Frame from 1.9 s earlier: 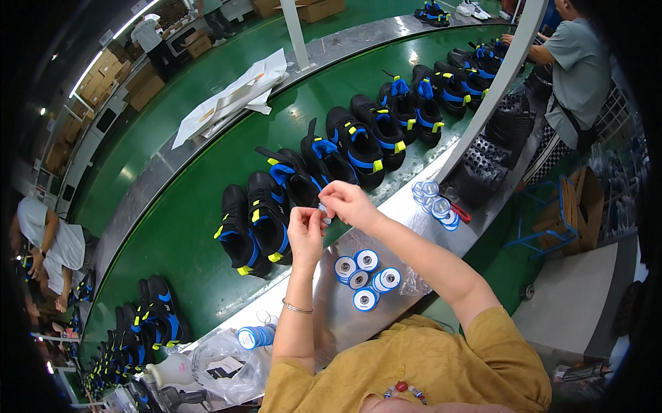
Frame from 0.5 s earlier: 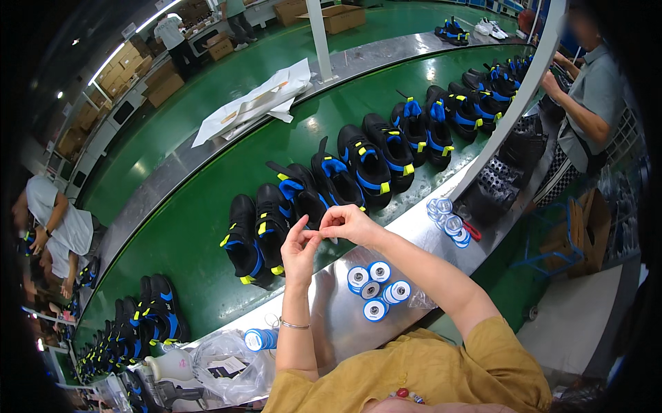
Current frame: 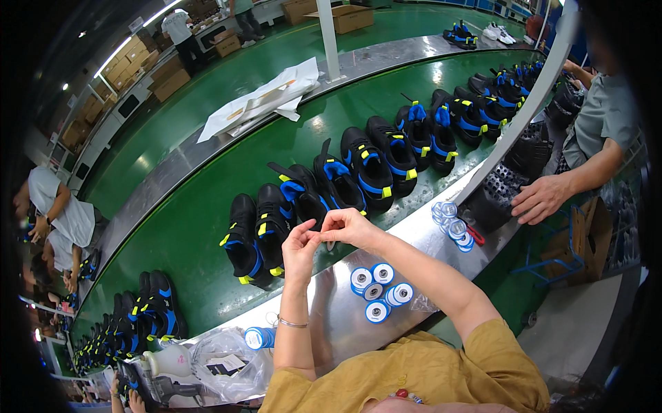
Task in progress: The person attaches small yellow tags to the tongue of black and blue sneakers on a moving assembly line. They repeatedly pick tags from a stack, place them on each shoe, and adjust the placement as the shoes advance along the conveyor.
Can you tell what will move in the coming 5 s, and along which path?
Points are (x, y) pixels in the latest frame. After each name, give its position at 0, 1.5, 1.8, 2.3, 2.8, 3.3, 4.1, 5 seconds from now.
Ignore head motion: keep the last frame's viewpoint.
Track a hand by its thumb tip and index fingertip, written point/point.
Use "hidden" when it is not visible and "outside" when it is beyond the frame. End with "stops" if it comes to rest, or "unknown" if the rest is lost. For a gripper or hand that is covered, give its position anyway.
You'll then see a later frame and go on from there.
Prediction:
black and blue sneaker: (305, 196) (304, 229) (304, 233) (301, 237) (295, 237) (295, 230) (281, 234) (254, 244)
black and blue sneaker: (339, 183) (339, 183) (339, 183) (339, 183) (339, 183) (339, 183) (339, 183) (302, 229)
round blue and white tag: (330, 245) (328, 276) (328, 276) (328, 276) (328, 276) (328, 276) hidden hidden
left hand: (319, 236)/(315, 221) (302, 227)/(288, 212) (300, 229)/(291, 212) (302, 234)/(298, 221) (299, 234)/(274, 225) (308, 239)/(289, 223) (305, 249)/(278, 232) (299, 231)/(281, 213)
right hand: (322, 238)/(326, 236) (319, 223)/(315, 220) (323, 215)/(312, 206) (318, 220)/(309, 217) (303, 234)/(296, 230) (317, 211)/(312, 202) (304, 247)/(294, 235) (320, 217)/(313, 202)

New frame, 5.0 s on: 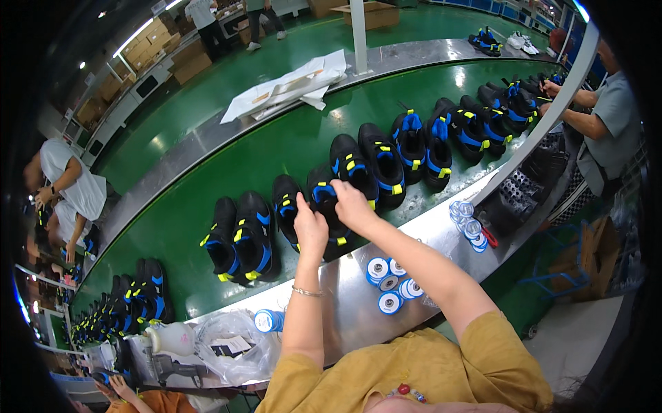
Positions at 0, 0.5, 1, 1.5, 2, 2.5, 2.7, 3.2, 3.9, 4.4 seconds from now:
black and blue sneaker: (326, 206) (323, 208) (318, 212) (320, 215) (313, 219) (310, 221) (309, 226) (294, 228) (299, 226) (291, 232)
black and blue sneaker: (410, 147) (410, 147) (410, 147) (410, 147) (410, 147) (410, 147) (410, 147) (410, 147) (410, 147) (425, 149)
black and blue sneaker: (438, 149) (438, 149) (438, 149) (438, 149) (438, 149) (438, 149) (438, 149) (438, 149) (438, 149) (465, 155)
left hand: (316, 213)/(299, 194) (315, 218)/(303, 199) (311, 223)/(310, 207) (310, 227)/(310, 215) (304, 225)/(297, 219) (306, 226)/(306, 214) (299, 233)/(301, 225) (282, 249)/(282, 240) (278, 236)/(276, 223) (372, 207)/(368, 196)
right hand: (339, 200)/(333, 185) (333, 207)/(331, 197) (329, 212)/(321, 207) (330, 213)/(321, 208) (314, 219)/(312, 214) (318, 201)/(315, 190) (303, 193)/(304, 180) (315, 228)/(318, 235) (331, 230)/(335, 226) (410, 182)/(406, 178)

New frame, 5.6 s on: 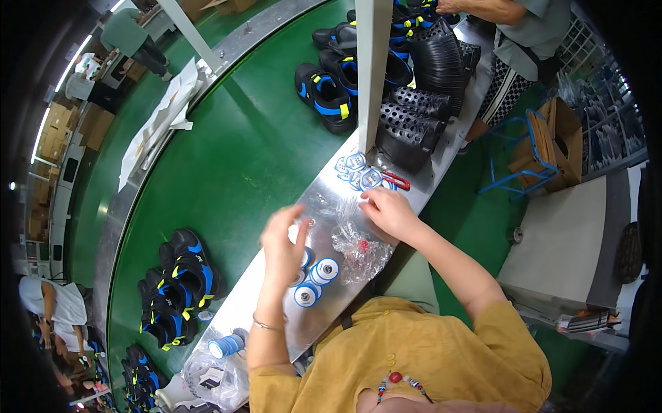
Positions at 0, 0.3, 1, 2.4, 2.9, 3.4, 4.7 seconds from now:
black and blue sneaker: (325, 97) (325, 97) (325, 97) (325, 97) (325, 97) (325, 97) (296, 111)
round blue and white tag: hidden hidden (301, 248) (312, 235) (328, 220) (316, 225) hidden
left hand: (310, 221)/(302, 205) (367, 253)/(360, 232) (377, 255)/(367, 231) (313, 242)/(305, 225) (317, 232)/(311, 222) (312, 222)/(312, 221) (300, 141)/(305, 127)
right hand: (364, 205)/(366, 200) (349, 193)/(352, 190) (348, 148)/(356, 154) (318, 216)/(319, 220) (331, 215)/(334, 217) (323, 217)/(327, 216) (333, 153)/(334, 153)

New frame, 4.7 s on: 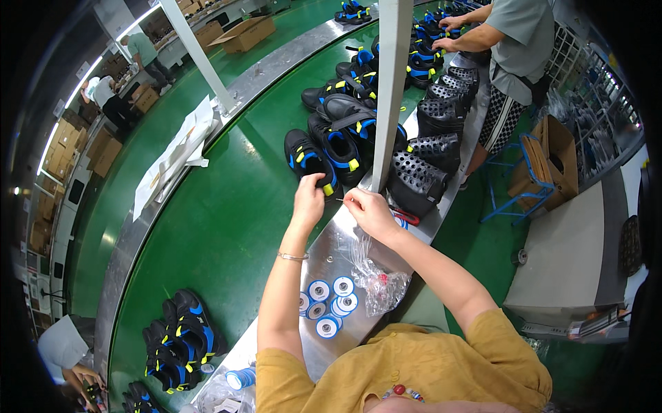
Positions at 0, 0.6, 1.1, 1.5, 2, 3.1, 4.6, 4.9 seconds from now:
black and blue sneaker: (309, 161) (300, 176) (294, 181) (294, 181) (294, 181) (285, 186) (219, 291) (213, 289)
left hand: (314, 191)/(318, 176) (304, 214)/(306, 213) (284, 213)/(285, 214) (301, 210)/(302, 211) (288, 220)/(291, 214) (301, 207)/(294, 188) (291, 224)/(286, 213) (239, 288)/(221, 287)
right hand: (347, 204)/(348, 203) (321, 211)/(324, 211) (322, 211)/(319, 207) (314, 202)/(311, 200) (298, 213)/(297, 215) (319, 197)/(319, 186) (346, 199)/(340, 194) (349, 246)/(349, 238)

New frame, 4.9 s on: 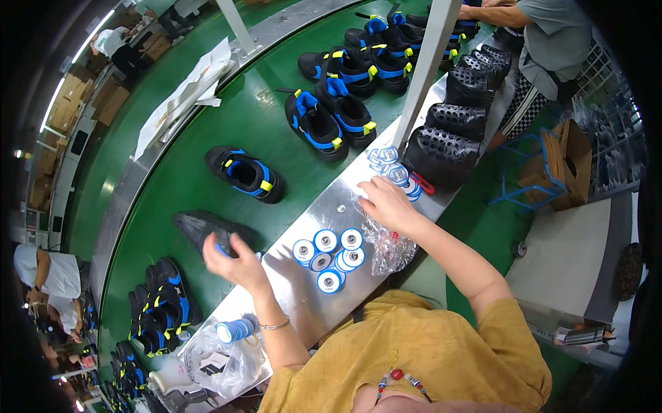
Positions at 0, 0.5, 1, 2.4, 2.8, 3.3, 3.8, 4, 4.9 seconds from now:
black and blue sneaker: (212, 235) (213, 206) (222, 204) stops
round blue and white tag: (326, 241) (326, 241) hidden (356, 206) (359, 198) (360, 198) (364, 178) (365, 176) (337, 139)
left hand: (240, 235)/(221, 234) (241, 210)/(225, 215) (355, 224)/(351, 212) (354, 205)/(346, 205) (356, 199)/(350, 194) (350, 192)/(352, 192) (324, 160)/(320, 162) (324, 157)/(320, 159) (323, 151)/(322, 152)
right hand: (363, 201)/(364, 193) (355, 187)/(357, 178) (355, 183)/(349, 170) (362, 199)/(365, 198) (358, 194)/(363, 194) (357, 191)/(358, 188) (348, 160)/(347, 159) (342, 153)/(343, 154) (329, 137)/(327, 138)

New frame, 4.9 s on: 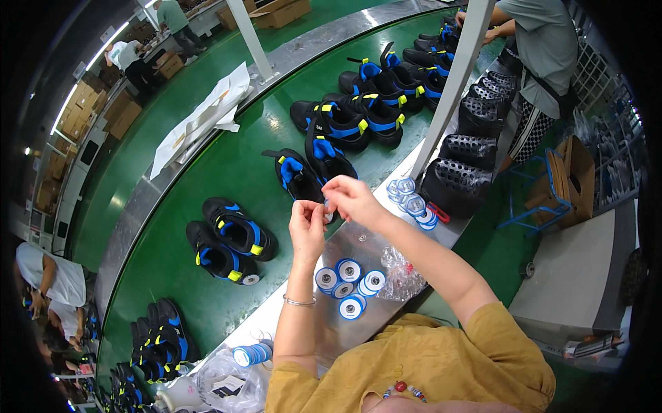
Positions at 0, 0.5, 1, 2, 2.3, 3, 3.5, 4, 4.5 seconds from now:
black and blue sneaker: (301, 181) (301, 181) (301, 181) (300, 191) (304, 201) (299, 204) (299, 196) (296, 194) (301, 191)
left hand: (322, 205)/(320, 206) (305, 211)/(305, 210) (311, 218)/(305, 204) (288, 182)/(282, 168) (289, 201)/(297, 186) (285, 210)/(294, 198) (298, 207)/(290, 191) (297, 206)/(281, 197) (307, 218)/(290, 190)
right hand: (327, 192)/(325, 191) (314, 201)/(312, 204) (313, 217)/(313, 216) (306, 179)/(302, 169) (321, 173)/(313, 163) (314, 201)/(302, 188) (309, 195)/(301, 187) (308, 211)/(300, 205) (318, 183)/(313, 177)

